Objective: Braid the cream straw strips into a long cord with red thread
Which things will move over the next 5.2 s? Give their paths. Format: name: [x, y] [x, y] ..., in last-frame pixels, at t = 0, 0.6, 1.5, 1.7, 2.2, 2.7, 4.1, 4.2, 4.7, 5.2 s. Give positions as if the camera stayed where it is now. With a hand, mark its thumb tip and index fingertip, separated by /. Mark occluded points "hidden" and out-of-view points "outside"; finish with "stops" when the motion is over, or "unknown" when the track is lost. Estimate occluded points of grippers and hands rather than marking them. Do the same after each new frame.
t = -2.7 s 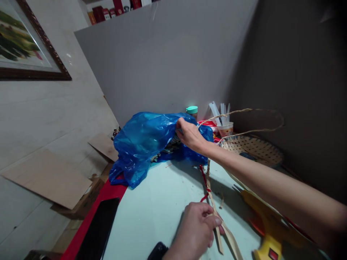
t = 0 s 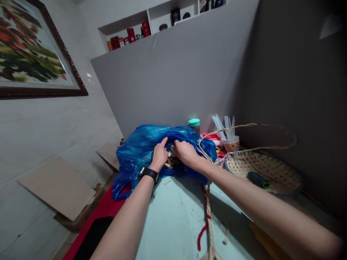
blue plastic bag: [151, 150] [150, 151] [150, 151] [150, 151] [150, 151] [150, 154] [152, 159] stops
wide cream corn husk: hidden hidden hidden hidden hidden hidden [223, 179] [224, 182] [225, 192] [233, 196]
left hand: [172, 146]/[170, 139] [165, 150]/[168, 139] [176, 145]/[175, 142] [174, 138]/[173, 140] [173, 143]/[173, 143] [177, 147]/[176, 145] [210, 185]/[212, 178] [222, 191]/[224, 184] [237, 214]/[232, 201] [237, 210]/[229, 210]
right hand: [173, 153]/[175, 148] [181, 151]/[177, 150] [187, 144]/[183, 143] [184, 142]/[182, 143] [182, 150]/[181, 148] [183, 150]/[182, 152] [252, 207]/[257, 203] [248, 209]/[253, 205] [246, 215]/[249, 225] [254, 215]/[261, 229]

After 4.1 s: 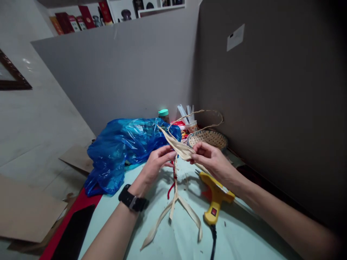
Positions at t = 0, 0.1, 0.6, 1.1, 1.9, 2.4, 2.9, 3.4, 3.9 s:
wide cream corn husk: [179, 147] [179, 148] [181, 154] [184, 154] [195, 162] [197, 159] [173, 147] [175, 150] [198, 147]
narrow cream husk strip: hidden hidden hidden hidden hidden hidden [198, 163] [214, 134] [226, 131]
left hand: [172, 153]/[175, 150] [178, 154]/[181, 151] [186, 165]/[185, 160] [185, 162]/[182, 164] [184, 173]/[195, 163] [198, 163]/[192, 154] [171, 151]/[170, 146] [178, 152]/[174, 151] [199, 148]/[192, 145]
right hand: [192, 156]/[196, 154] [190, 158]/[194, 156] [191, 164]/[193, 169] [193, 160]/[197, 168] [193, 162]/[193, 173] [194, 162]/[189, 160] [209, 167]/[213, 171] [218, 141]/[217, 143] [229, 129]/[226, 132]

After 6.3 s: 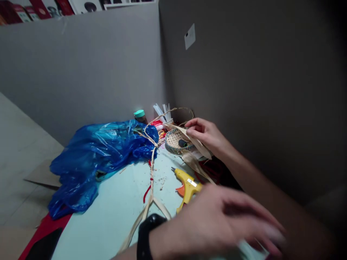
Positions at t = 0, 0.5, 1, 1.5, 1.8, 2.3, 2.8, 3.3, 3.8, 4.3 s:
narrow cream husk strip: [192, 139] [163, 169] [148, 166] [151, 180] [158, 220] [157, 221] [156, 226] [156, 225] [154, 233] [155, 235]
left hand: [248, 195]/[255, 204] [146, 144]/[148, 144] [138, 165]/[142, 163] [152, 197]/[152, 198] [148, 196]/[147, 196] [149, 194]/[151, 194] [149, 196]/[149, 197] [149, 193]/[149, 195] [148, 194]/[147, 198] [148, 190]/[147, 196]
right hand: [187, 132]/[186, 128] [167, 170]/[163, 171] [143, 172]/[146, 178] [149, 180]/[146, 193] [147, 196]/[153, 203] [150, 202]/[161, 218] [148, 205]/[157, 222] [150, 194]/[152, 199] [150, 193]/[155, 199] [152, 192]/[154, 198]

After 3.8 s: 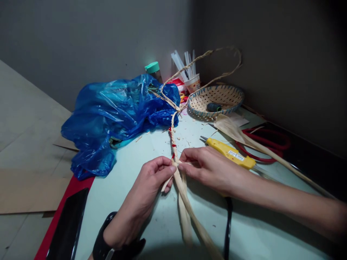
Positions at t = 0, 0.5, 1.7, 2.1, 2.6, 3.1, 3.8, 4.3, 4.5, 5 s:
narrow cream husk strip: [191, 211] [193, 213] [197, 216] [198, 211] [198, 211] [212, 208] [211, 212] [242, 249] [185, 179] [166, 203]
left hand: [178, 167]/[176, 171] [177, 162]/[175, 169] [178, 170]/[176, 172] [180, 173]/[184, 176] [175, 169]/[181, 168] [184, 166]/[183, 159] [182, 167]/[177, 173] [181, 172]/[178, 178] [182, 173]/[182, 180] [176, 173]/[174, 177]
right hand: [179, 165]/[185, 172] [182, 165]/[185, 171] [179, 165]/[181, 172] [181, 166]/[183, 175] [180, 168]/[181, 169] [181, 169]/[180, 166] [180, 171]/[181, 165] [186, 186]/[186, 190] [190, 206]/[181, 201] [177, 193]/[182, 192]

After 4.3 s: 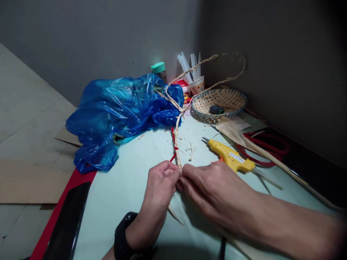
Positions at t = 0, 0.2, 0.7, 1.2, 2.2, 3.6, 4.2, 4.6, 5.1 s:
narrow cream husk strip: [239, 244] [186, 178] [168, 198] [174, 197] [229, 212] [190, 212] [181, 214] [174, 215] [181, 218]
left hand: [183, 171]/[180, 176] [183, 172]/[183, 178] [179, 171]/[176, 174] [181, 171]/[178, 172] [200, 206]/[204, 214] [180, 167]/[179, 176] [183, 171]/[184, 175] [184, 175]/[184, 168] [178, 176]/[179, 172]
right hand: [187, 184]/[187, 188] [190, 203]/[181, 198] [179, 189]/[183, 189] [177, 172]/[181, 185] [178, 166]/[175, 177] [192, 177]/[186, 176] [192, 197]/[186, 191] [177, 168]/[180, 179] [178, 171]/[187, 185]

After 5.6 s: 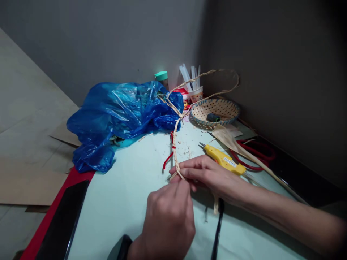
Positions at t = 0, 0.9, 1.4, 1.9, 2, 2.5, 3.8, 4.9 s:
braided straw cord with red thread: [174, 139] [175, 137] [175, 136] [176, 135] [176, 136] [175, 139] [177, 138] [178, 131]
wide cream corn husk: [228, 139] [228, 139] [228, 139] [228, 139] [228, 139] [228, 139] hidden [187, 168]
narrow cream husk strip: [175, 214] [169, 215] [172, 218] [150, 253] [152, 246] [161, 224] [164, 226] [170, 230]
left hand: [190, 193]/[195, 199] [180, 175]/[179, 167] [183, 180]/[177, 167] [176, 174]/[177, 163] [175, 177]/[178, 173] [180, 177]/[176, 176] [184, 171]/[181, 173] [187, 170]/[186, 177]
right hand: [179, 173]/[181, 187] [180, 169]/[180, 179] [179, 171]/[179, 178] [181, 168]/[179, 172] [181, 169]/[181, 175] [179, 175]/[185, 181] unknown

